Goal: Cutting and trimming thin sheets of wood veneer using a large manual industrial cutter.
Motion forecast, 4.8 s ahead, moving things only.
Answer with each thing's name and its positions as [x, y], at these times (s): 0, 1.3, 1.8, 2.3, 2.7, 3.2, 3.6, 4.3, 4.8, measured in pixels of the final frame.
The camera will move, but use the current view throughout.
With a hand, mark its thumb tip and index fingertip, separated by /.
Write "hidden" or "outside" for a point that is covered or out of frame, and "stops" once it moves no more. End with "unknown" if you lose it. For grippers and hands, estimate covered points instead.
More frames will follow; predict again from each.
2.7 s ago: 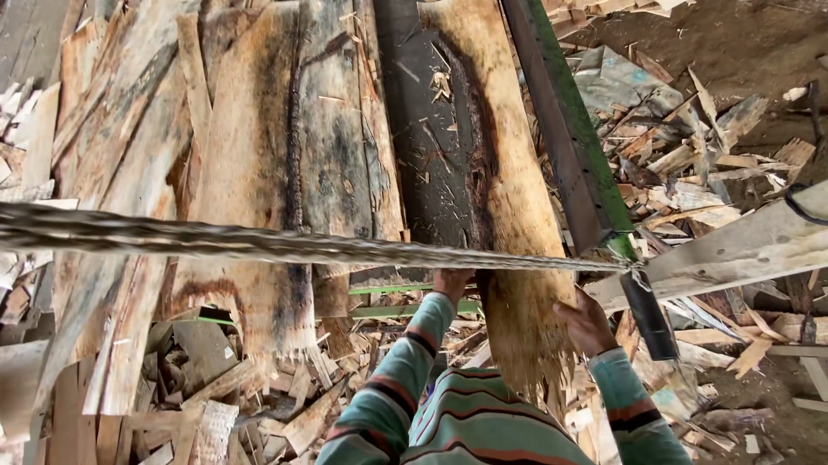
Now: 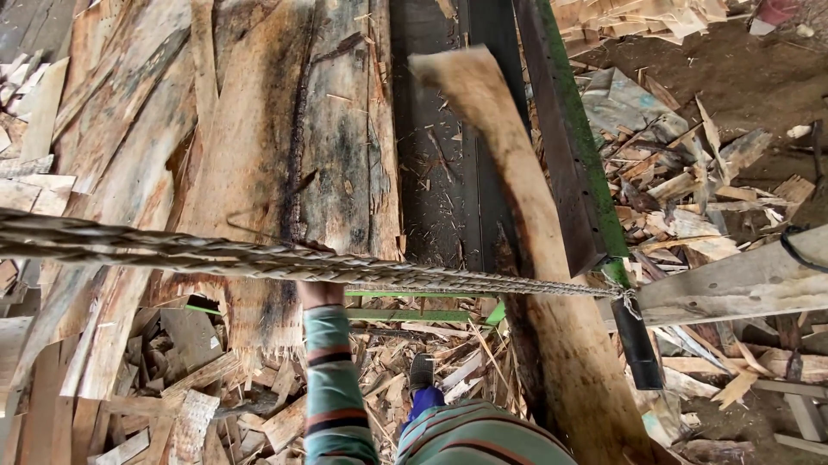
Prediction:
narrow pale veneer sheet: [543, 245] [530, 254] [523, 246] [519, 237] [530, 235] [517, 229] [519, 233] [520, 230] [537, 221]
short dark bark and veneer offcut: hidden hidden hidden hidden hidden hidden [469, 232] [488, 245] [421, 331]
left hand: [303, 249]/[313, 243] [472, 262]/[463, 254] [470, 285]/[472, 282] [496, 302]/[485, 291] [497, 282]/[479, 267] [475, 285]/[464, 283] [490, 306]/[479, 279] [488, 315]/[486, 310] [349, 317]/[337, 307]
right hand: [613, 460]/[608, 427] [604, 393]/[597, 382] [593, 373]/[586, 361] [588, 381]/[591, 365] [589, 380]/[589, 367] [580, 369]/[580, 359] [575, 355]/[577, 347] [569, 348]/[570, 330] [582, 335]/[593, 345]

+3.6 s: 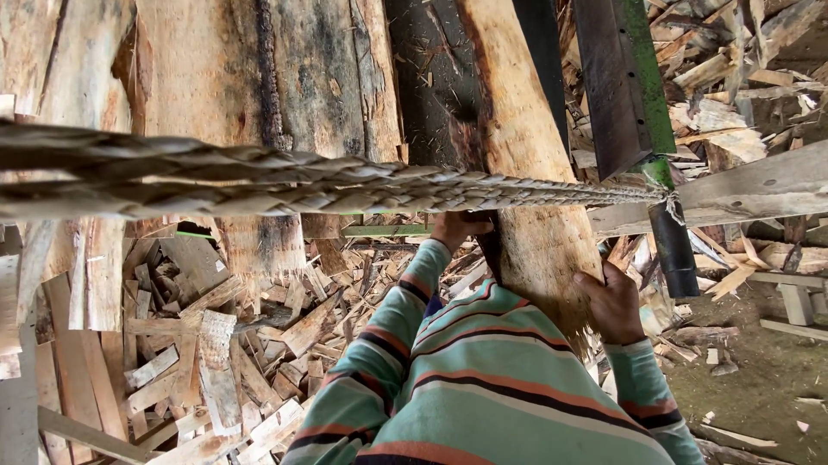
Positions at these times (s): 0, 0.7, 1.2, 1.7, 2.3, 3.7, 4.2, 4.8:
narrow pale veneer sheet: [525, 149] [527, 144] [545, 135] [515, 117] [527, 73] [492, 121] [509, 126] [512, 120]
green cutter blade arm with black handle: [627, 103] [627, 103] [627, 103] [627, 103] [627, 103] [616, 55] [597, 46] [601, 44]
short dark bark and veneer offcut: [468, 149] [490, 163] [417, 256] [318, 245] hidden hidden hidden hidden
left hand: [489, 229]/[479, 201] [488, 239]/[486, 234] [339, 244]/[326, 234] [385, 250]/[387, 224] [523, 191]/[517, 164] [481, 275]/[477, 243] [480, 295]/[476, 263] [494, 282]/[494, 255]
right hand: [577, 277]/[579, 269] [570, 270]/[572, 253] [584, 257]/[595, 266] [559, 269]/[565, 246] [540, 252]/[545, 215] [650, 256]/[638, 255] stops

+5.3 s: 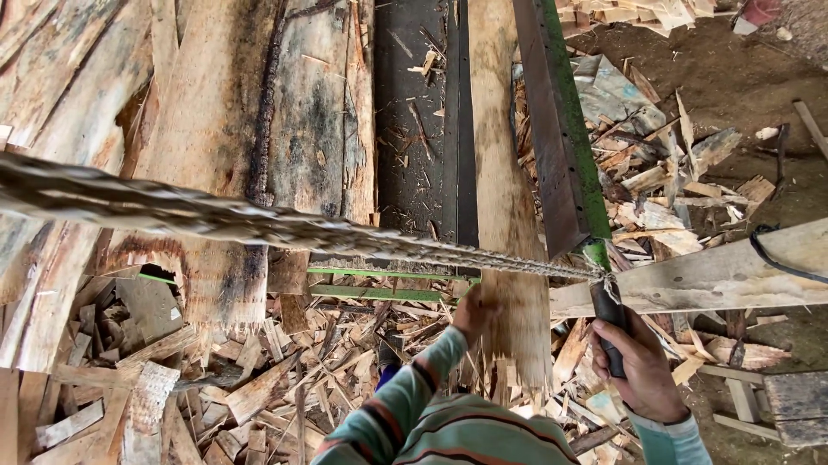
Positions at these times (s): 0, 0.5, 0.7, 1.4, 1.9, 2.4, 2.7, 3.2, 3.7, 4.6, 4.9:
narrow pale veneer sheet: [505, 187] [508, 193] [511, 188] [513, 204] [515, 203] [507, 187] [513, 172] [510, 183] [490, 167] [453, 150] [311, 143]
green cutter blade arm with black handle: [563, 155] [578, 157] [585, 158] [589, 156] [594, 162] [574, 159] [568, 163] [564, 169] [557, 164] [582, 160] [582, 160]
left hand: [500, 303]/[489, 282] [495, 280]/[492, 273] [495, 281]/[486, 263] [491, 285]/[481, 274] [504, 282]/[487, 265] [501, 268]/[487, 253] [506, 246]/[487, 228] [502, 249]/[479, 236] [482, 252]/[475, 248] [458, 194]/[465, 192] [413, 207]/[405, 196]
right hand: [601, 322]/[596, 321] [611, 322]/[605, 324] [615, 324]/[610, 326] [617, 326]/[610, 329] [620, 328]/[613, 331] [588, 322]/[596, 320] [582, 325]/[593, 316] [586, 323]/[603, 309] [570, 316]/[580, 316] [539, 336]/[539, 313] [577, 306]/[592, 288]

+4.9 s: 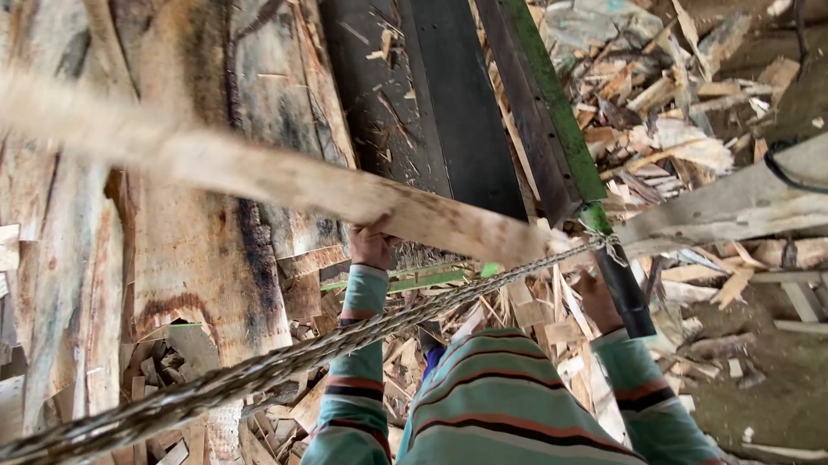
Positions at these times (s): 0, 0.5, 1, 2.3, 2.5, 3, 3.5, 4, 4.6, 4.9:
narrow pale veneer sheet: [272, 178] [279, 244] [297, 238] [280, 235] [295, 238] [288, 270] [292, 306] [199, 345] outside hidden
green cutter blade arm with black handle: [550, 129] [534, 141] [572, 131] [538, 139] [561, 131] [524, 152] [509, 75] stops
left hand: [389, 215]/[380, 204] [386, 222]/[381, 224] [403, 230]/[390, 217] [398, 211]/[388, 220] [400, 216]/[396, 225] [393, 229]/[387, 234] [390, 291]/[387, 286] [299, 329]/[302, 324] outside [46, 441]/[52, 459]
right hand: [580, 269]/[592, 248] [582, 292]/[590, 269] [625, 279]/[645, 258] [580, 291]/[599, 284] [616, 291]/[631, 281] [563, 302]/[573, 302] [537, 292]/[551, 255] [474, 350]/[484, 341] [456, 319]/[458, 316] [451, 322]/[458, 315]

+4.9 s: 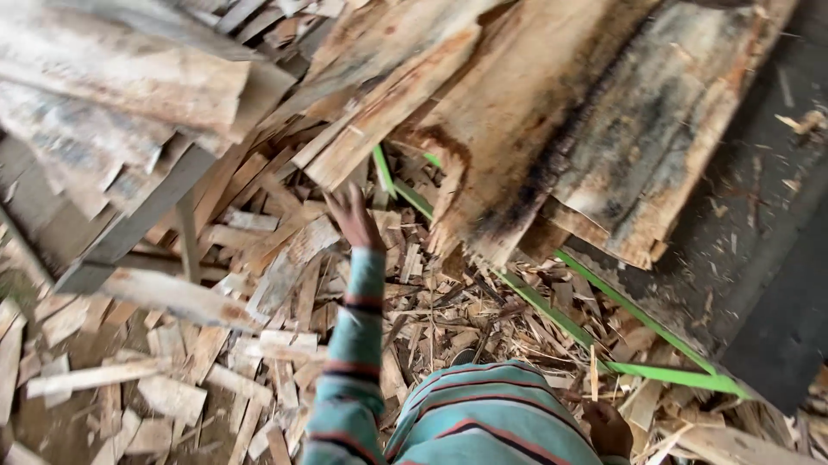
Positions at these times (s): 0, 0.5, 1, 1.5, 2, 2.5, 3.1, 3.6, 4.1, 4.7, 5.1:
wide notched veneer sheet with dark edge: [530, 97] [530, 97] [536, 88] [554, 105] [609, 205] [617, 217] [609, 226] [607, 223] [701, 250] [765, 289] [766, 290]
left hand: [349, 181]/[319, 190] [447, 238]/[436, 229] [462, 237]/[456, 218] [474, 240]/[477, 227] [543, 341]/[548, 335] [542, 329]/[543, 322] [533, 363]/[526, 358] [539, 356]/[535, 354] [617, 365]/[606, 363] [610, 338]/[611, 349] [649, 397]/[632, 352]
right hand: [586, 402]/[591, 402] [570, 426]/[577, 424] [538, 368]/[542, 361] [541, 273]/[558, 271] [608, 410]/[630, 401] [646, 347]/[689, 340] [617, 312]/[643, 310] [623, 302]/[642, 299] [743, 352]/[793, 353] outside outside

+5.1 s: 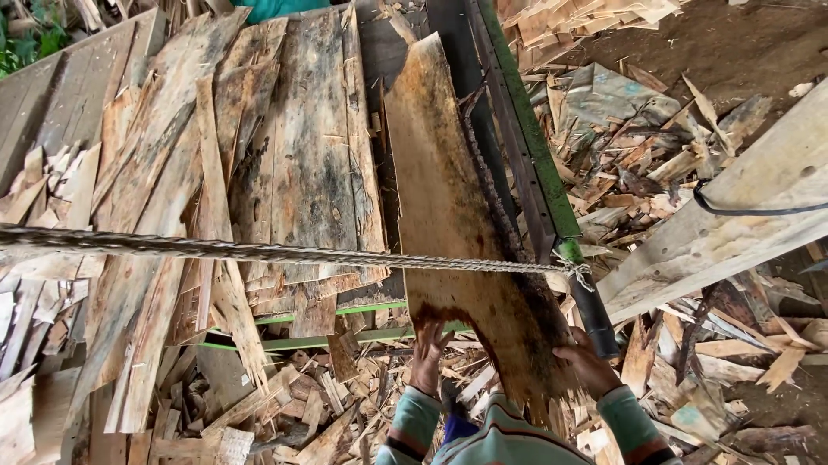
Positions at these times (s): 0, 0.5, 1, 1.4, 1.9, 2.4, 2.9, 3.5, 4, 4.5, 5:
wide notched veneer sheet with dark edge: [446, 213] [454, 205] [483, 150] [446, 206] [435, 204] [367, 156] [324, 208] [331, 223] [338, 235] [349, 225] [357, 219]
long thin dark bark strip: hidden hidden hidden hidden hidden [429, 46] [429, 46] [417, 139] [453, 137] [465, 263] hidden
left hand: [433, 343]/[427, 316] [439, 268]/[438, 259] [421, 236]/[425, 218] [412, 254]/[410, 247] [403, 250]/[407, 242] [329, 264]/[332, 257] [256, 384]/[259, 371] [243, 408]/[235, 379] [253, 406]/[263, 377] [287, 296]/[291, 291] [304, 303]/[298, 282]
right hand: [557, 348]/[570, 327] [541, 327]/[547, 320] [533, 317]/[543, 304] [513, 325]/[525, 311] [516, 318]/[527, 307] [450, 279]/[469, 256] [398, 149]/[403, 142] [384, 181]/[384, 179] [431, 163]/[438, 164] [464, 284]/[462, 271] [451, 308]/[452, 305]

